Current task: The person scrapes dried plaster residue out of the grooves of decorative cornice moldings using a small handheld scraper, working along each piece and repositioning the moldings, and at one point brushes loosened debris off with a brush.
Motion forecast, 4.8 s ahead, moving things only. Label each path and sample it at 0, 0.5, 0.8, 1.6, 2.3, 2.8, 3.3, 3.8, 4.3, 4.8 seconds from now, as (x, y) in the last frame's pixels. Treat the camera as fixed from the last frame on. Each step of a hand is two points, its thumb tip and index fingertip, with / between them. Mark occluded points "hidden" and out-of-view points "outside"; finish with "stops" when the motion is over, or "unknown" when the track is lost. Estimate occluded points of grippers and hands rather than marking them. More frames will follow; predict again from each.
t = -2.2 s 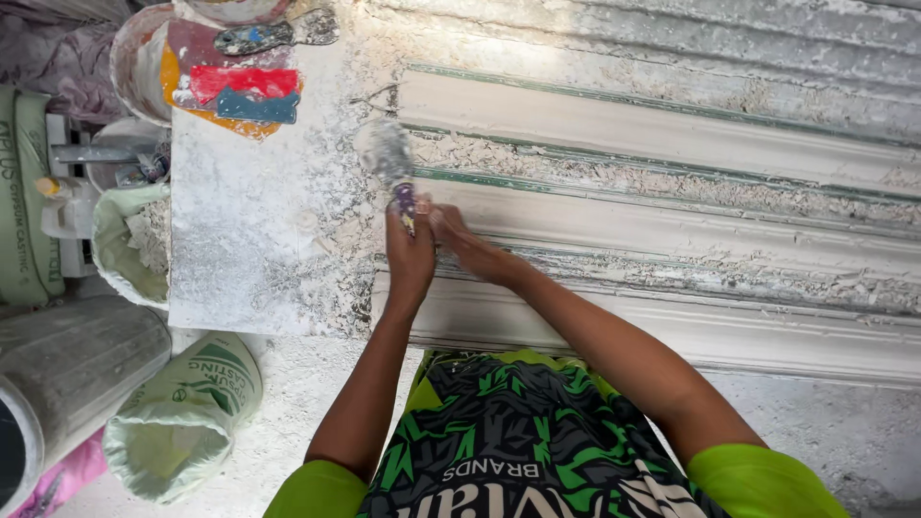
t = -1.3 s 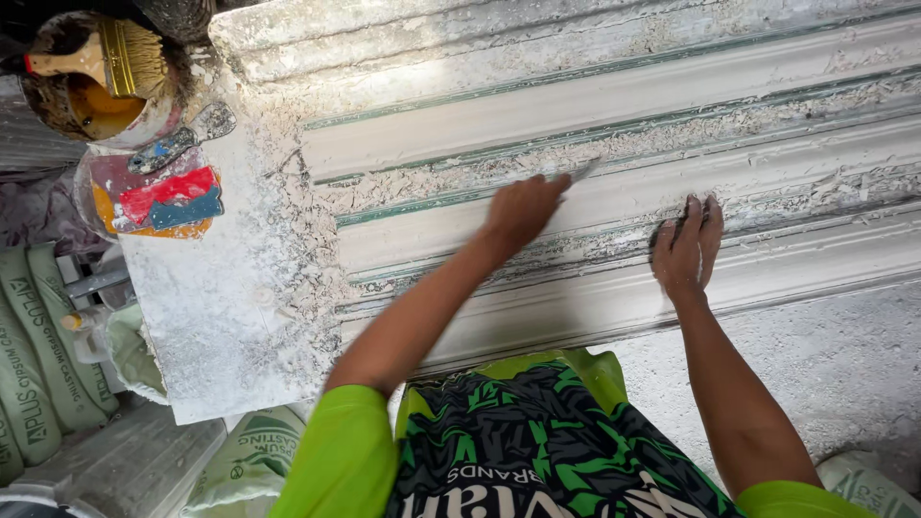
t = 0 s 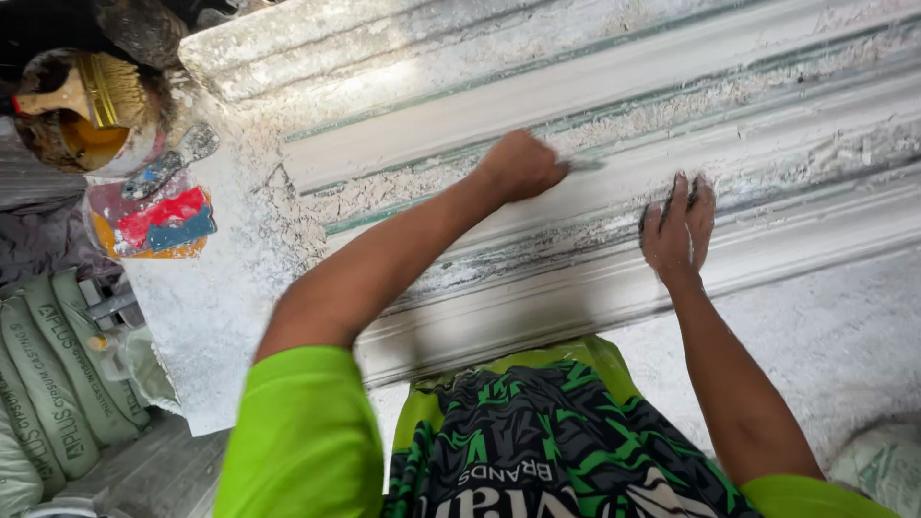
small metal scraper with purple handle: (570, 167) (546, 163) (388, 205) (556, 169) (535, 162) (579, 147) (694, 108) (568, 171) (636, 151) (849, 92)
left hand: (554, 169)/(542, 174) (512, 184)/(528, 156) (381, 218)/(385, 190) (515, 184)/(538, 168) (518, 176)/(512, 159) (563, 160)/(550, 153) (673, 122)/(654, 131) (543, 188)/(576, 174) (602, 165)/(644, 151) (817, 106)/(808, 107)
right hand: (654, 204)/(682, 172) (653, 205)/(683, 173) (650, 204)/(682, 172) (641, 213)/(668, 181) (668, 212)/(682, 174) (788, 166)/(819, 132) (797, 158)/(828, 127) (790, 167)/(824, 138) stops

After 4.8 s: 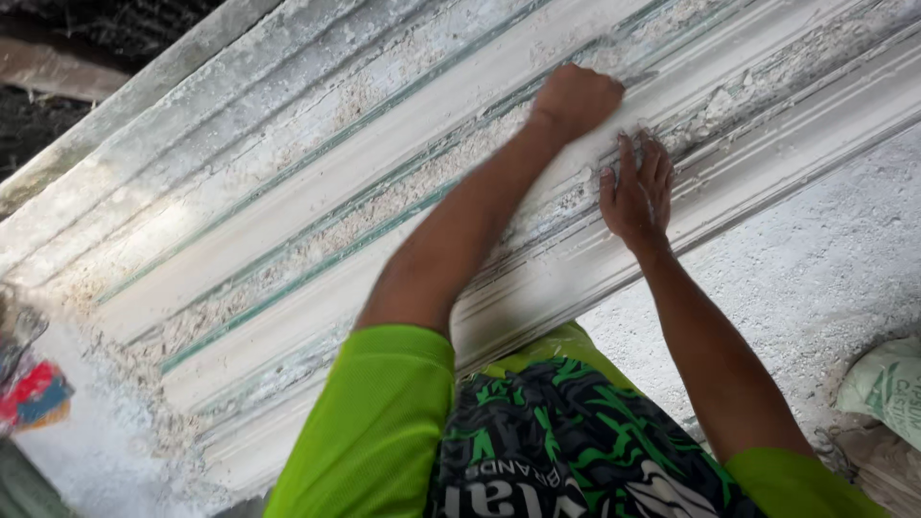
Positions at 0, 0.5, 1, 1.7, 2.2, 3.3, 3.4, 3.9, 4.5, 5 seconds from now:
small metal scraper with purple handle: (629, 83) (467, 161) (398, 205) (549, 117) (608, 77) (500, 139) (565, 100) (598, 82) (633, 72) (650, 66)
left hand: (604, 104)/(601, 106) (456, 179)/(446, 183) (393, 221)/(384, 202) (518, 142)/(530, 124) (590, 94)/(594, 82) (492, 155)/(478, 140) (551, 118)/(535, 109) (593, 94)/(575, 92) (602, 98)/(622, 73) (607, 94)/(624, 72)
right hand: (608, 169)/(627, 131) (601, 169)/(624, 130) (588, 176)/(615, 138) (730, 97)/(746, 59) (755, 80)/(775, 33) (759, 74)/(789, 24) (761, 75)/(791, 24) (758, 76)/(789, 26) (749, 87)/(772, 44) (748, 84)/(770, 42)

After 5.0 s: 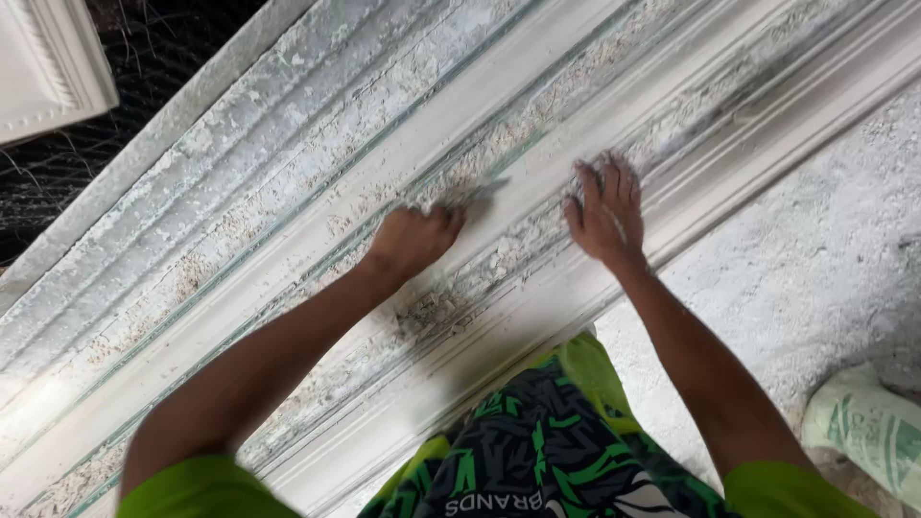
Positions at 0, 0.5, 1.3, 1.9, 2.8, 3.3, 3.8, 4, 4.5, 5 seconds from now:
small metal scraper with purple handle: (472, 199) (535, 132) (464, 203) (475, 187) (543, 117) (527, 149) (632, 62) (528, 153) (671, 23) (520, 129)
left hand: (436, 228)/(450, 206) (500, 159)/(521, 138) (440, 224)/(454, 199) (480, 194)/(473, 173) (542, 132)/(525, 126) (496, 175)/(519, 148) (613, 90)/(612, 85) (498, 178)/(518, 152) (660, 40)/(666, 24) (512, 146)/(503, 137)
right hand: (570, 199)/(581, 162) (569, 208)/(573, 170) (682, 102)/(715, 55) (683, 104)/(714, 57) (678, 111)/(713, 62) (666, 126)/(705, 68) (667, 123)/(705, 66) (664, 126)/(702, 69) (673, 99)/(714, 37) (664, 108)/(700, 53)

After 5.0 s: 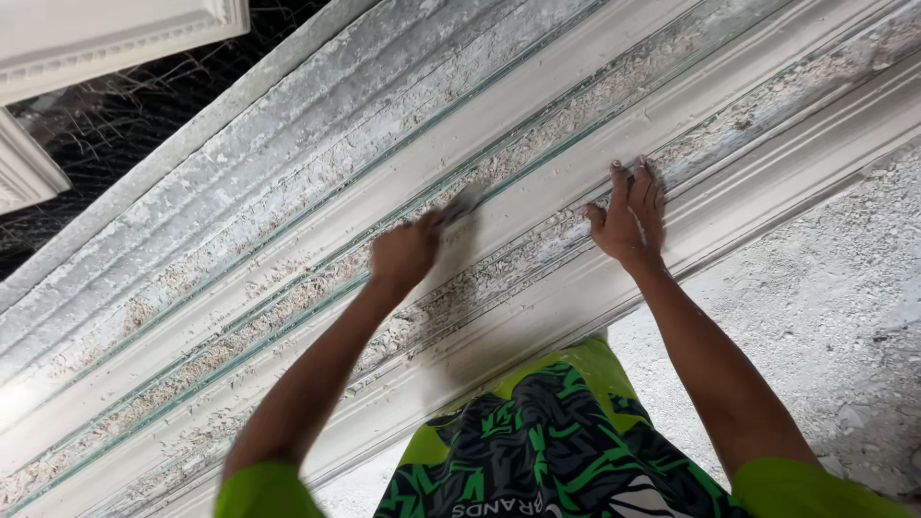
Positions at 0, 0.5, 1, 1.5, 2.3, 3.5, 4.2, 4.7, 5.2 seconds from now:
small metal scraper with purple handle: (450, 210) (537, 150) (645, 78) (531, 180) (637, 121) (754, 13) (708, 34) (691, 59) outside
left hand: (439, 227)/(436, 215) (533, 164)/(527, 140) (626, 99)/(624, 87) (509, 204)/(534, 178) (611, 146)/(631, 127) (740, 33)/(730, 25) (687, 62)/(686, 41) (670, 88)/(689, 59) outside
right hand: (586, 204)/(617, 159) (629, 194)/(636, 156) (744, 101)/(789, 48) (726, 128)/(786, 64) (728, 132)/(780, 78) (749, 91)/(799, 31) (735, 99)/(781, 48) (889, 20)/outside (900, 17)/outside

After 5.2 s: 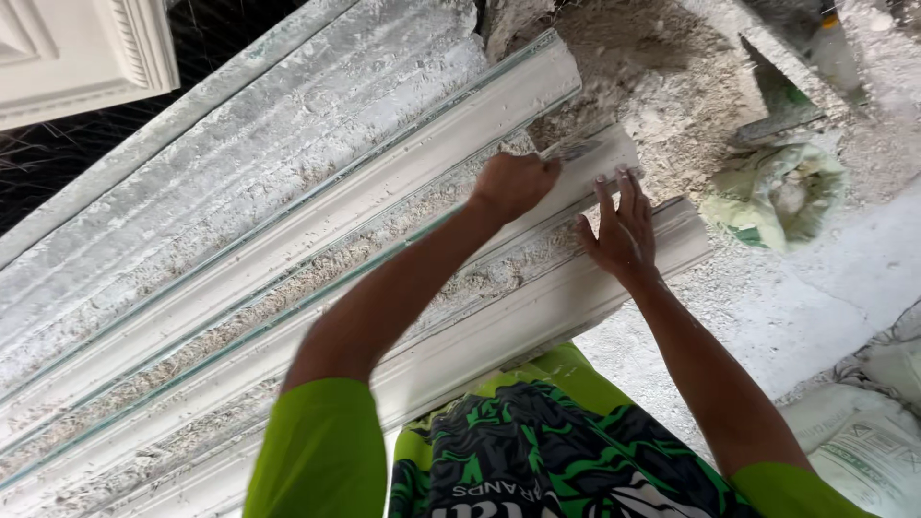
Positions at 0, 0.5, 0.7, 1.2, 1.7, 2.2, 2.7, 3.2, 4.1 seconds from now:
small metal scraper with purple handle: (566, 155) (595, 149) (548, 166) (545, 149) (448, 205) (392, 307) (339, 403) outside outside
left hand: (548, 173)/(551, 161) (572, 180)/(570, 173) (528, 197)/(536, 181) (540, 162)/(538, 159) (438, 219)/(433, 208) (450, 205)/(452, 211) (356, 422)/(346, 414) outside outside
right hand: (578, 216)/(599, 177) (578, 221)/(600, 181) (580, 220)/(599, 182) (581, 215)/(599, 176) (586, 210)/(602, 173) (587, 191)/(596, 152) (447, 278)/(446, 271) (251, 468)/(271, 461) outside

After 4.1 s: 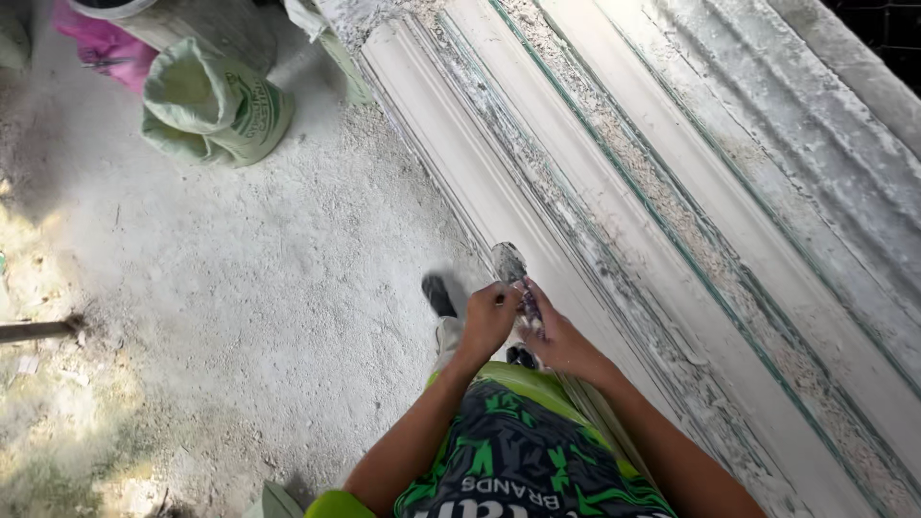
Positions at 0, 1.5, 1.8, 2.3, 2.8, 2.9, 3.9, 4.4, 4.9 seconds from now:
small metal scraper with purple handle: (518, 285) (480, 115) (460, 98) (522, 163) (491, 156) (487, 131) (491, 90) (505, 112) (520, 138)
left hand: (517, 289)/(518, 297) (463, 108)/(471, 94) (455, 104)/(457, 86) (503, 165)/(506, 168) (479, 172)/(482, 181) (471, 141)/(472, 147) (477, 65)/(493, 88) (485, 91)/(505, 108) (498, 117)/(520, 132)
right hand: (517, 327)/(526, 276) (480, 125)/(485, 111) (459, 97)/(466, 83) (504, 186)/(525, 182) (490, 201)/(504, 191) (531, 234)/(552, 229) (586, 298)/(614, 311) stops

